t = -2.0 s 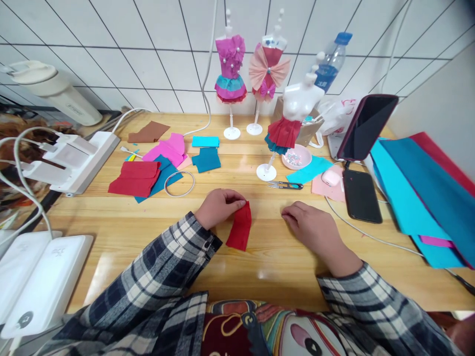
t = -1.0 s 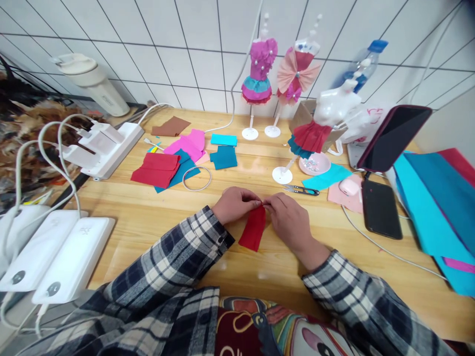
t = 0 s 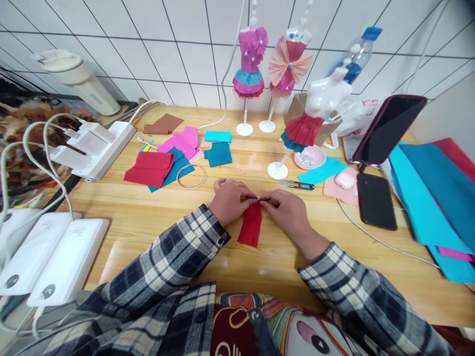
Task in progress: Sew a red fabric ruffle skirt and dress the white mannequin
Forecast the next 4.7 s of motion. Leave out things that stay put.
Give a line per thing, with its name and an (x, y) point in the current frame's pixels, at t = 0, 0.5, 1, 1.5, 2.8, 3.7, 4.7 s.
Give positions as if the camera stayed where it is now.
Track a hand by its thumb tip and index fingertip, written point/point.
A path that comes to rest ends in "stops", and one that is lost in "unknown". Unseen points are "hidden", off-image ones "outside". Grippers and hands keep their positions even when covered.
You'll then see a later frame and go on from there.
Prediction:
red fabric strip: (250, 224) (250, 223) (250, 224) (251, 223) (260, 191) stops
left hand: (255, 199)/(256, 201) (252, 198)/(253, 201) (246, 201)/(250, 208) (255, 200)/(251, 202) (265, 218)/(261, 206) (260, 210)/(257, 211) (264, 208)/(261, 212)
right hand: (263, 201)/(260, 199) (262, 202)/(259, 201) (267, 207)/(259, 205) (266, 200)/(261, 196) (271, 207)/(266, 207) (270, 211)/(268, 209) (272, 208)/(275, 210)

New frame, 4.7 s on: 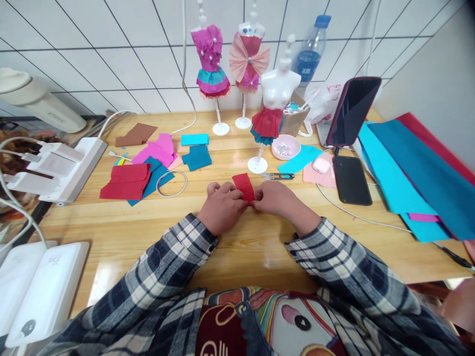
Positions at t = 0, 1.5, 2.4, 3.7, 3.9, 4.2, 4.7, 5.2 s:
red fabric strip: (243, 187) (235, 223) (234, 221) (238, 226) (239, 222) (240, 223) (246, 190) (244, 192)
left hand: (247, 205)/(246, 209) (241, 203)/(241, 204) (234, 200)/(235, 203) (239, 206)/(237, 206) (238, 203)/(237, 205) (239, 202)/(238, 203) (248, 210)/(245, 199) (248, 207)/(245, 210)
right hand: (256, 203)/(259, 205) (248, 203)/(245, 201) (247, 204)/(248, 207) (246, 206)/(244, 203) (246, 206)/(244, 203) (248, 202)/(245, 202) (254, 202)/(252, 205) (253, 208)/(253, 206)

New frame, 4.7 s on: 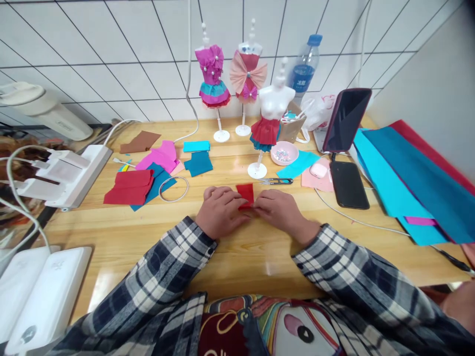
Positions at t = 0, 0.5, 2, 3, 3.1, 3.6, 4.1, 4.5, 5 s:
red fabric strip: (246, 195) (243, 197) (247, 198) (243, 198) (244, 198) (243, 207) (250, 214) (242, 222) (237, 218)
left hand: (247, 215)/(244, 204) (247, 212)/(245, 215) (244, 212)/(242, 209) (243, 210)/(241, 195) (248, 211)/(245, 196) (250, 217)/(249, 215) (251, 225)/(249, 222) (246, 207)/(245, 204) (241, 202)/(242, 202)
right hand: (254, 207)/(252, 210) (253, 213)/(253, 211) (256, 211)/(257, 213) (252, 212)/(252, 213) (253, 212)/(251, 213) (254, 214)/(253, 215) (261, 205)/(262, 206) (253, 205)/(251, 208) (250, 203)/(248, 203)

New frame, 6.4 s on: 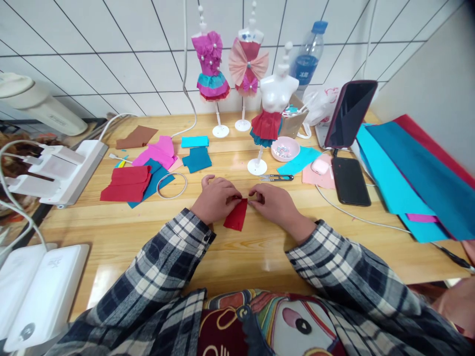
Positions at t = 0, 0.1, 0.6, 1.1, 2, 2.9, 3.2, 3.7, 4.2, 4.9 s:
red fabric strip: (237, 216) (236, 215) (237, 216) (236, 216) (235, 217) (233, 219) (231, 219) (232, 210) (232, 204) (239, 191)
left hand: (240, 199)/(241, 199) (239, 199)/(241, 200) (239, 200)/(240, 200) (239, 200)/(239, 200) (238, 201)/(239, 202) (233, 206)/(239, 205) (235, 202)/(235, 203) (236, 200)/(236, 202) (231, 195)/(234, 197) (243, 204)/(242, 207)
right hand: (252, 201)/(251, 197) (252, 202)/(252, 198) (249, 200)/(248, 198) (252, 200)/(248, 195) (248, 201)/(245, 197) (244, 203)/(243, 204) (244, 204)/(243, 203) (243, 202)/(243, 200) (245, 202)/(242, 201) (250, 204)/(250, 204)

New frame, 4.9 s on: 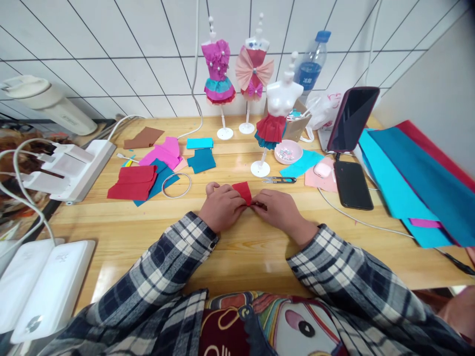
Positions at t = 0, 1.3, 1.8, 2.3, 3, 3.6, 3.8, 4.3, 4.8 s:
red fabric strip: (243, 192) (243, 192) (242, 191) (243, 194) (257, 223) (245, 215) stops
left hand: (246, 205)/(245, 207) (244, 205)/(245, 209) (244, 201)/(243, 203) (244, 200)/(244, 200) (236, 187)/(241, 194) (248, 202)/(248, 203) (246, 202)/(247, 203) (245, 202)/(244, 203) (242, 199)/(243, 201)
right hand: (253, 205)/(253, 205) (253, 202)/(259, 203) (250, 204)/(249, 203) (251, 200)/(248, 199) (261, 206)/(261, 209) (254, 203)/(251, 202) (254, 202)/(251, 202) (271, 189)/(268, 186) (279, 201)/(276, 201)

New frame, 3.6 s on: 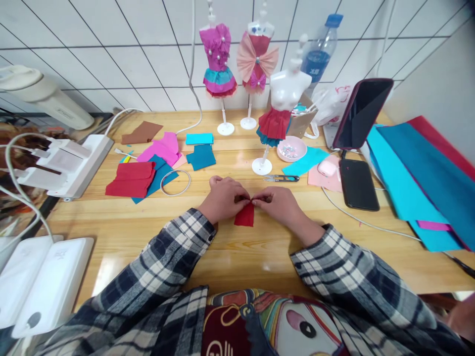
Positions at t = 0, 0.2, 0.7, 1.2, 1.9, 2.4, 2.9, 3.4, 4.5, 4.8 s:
right hand: (254, 201)/(251, 201) (255, 201)/(251, 200) (272, 188)/(269, 185) (281, 200)/(278, 200) (265, 197)/(262, 200) (270, 189)/(267, 190) (279, 199)/(277, 201) (255, 200)/(252, 202) (254, 205)/(252, 206) (253, 203)/(251, 199)

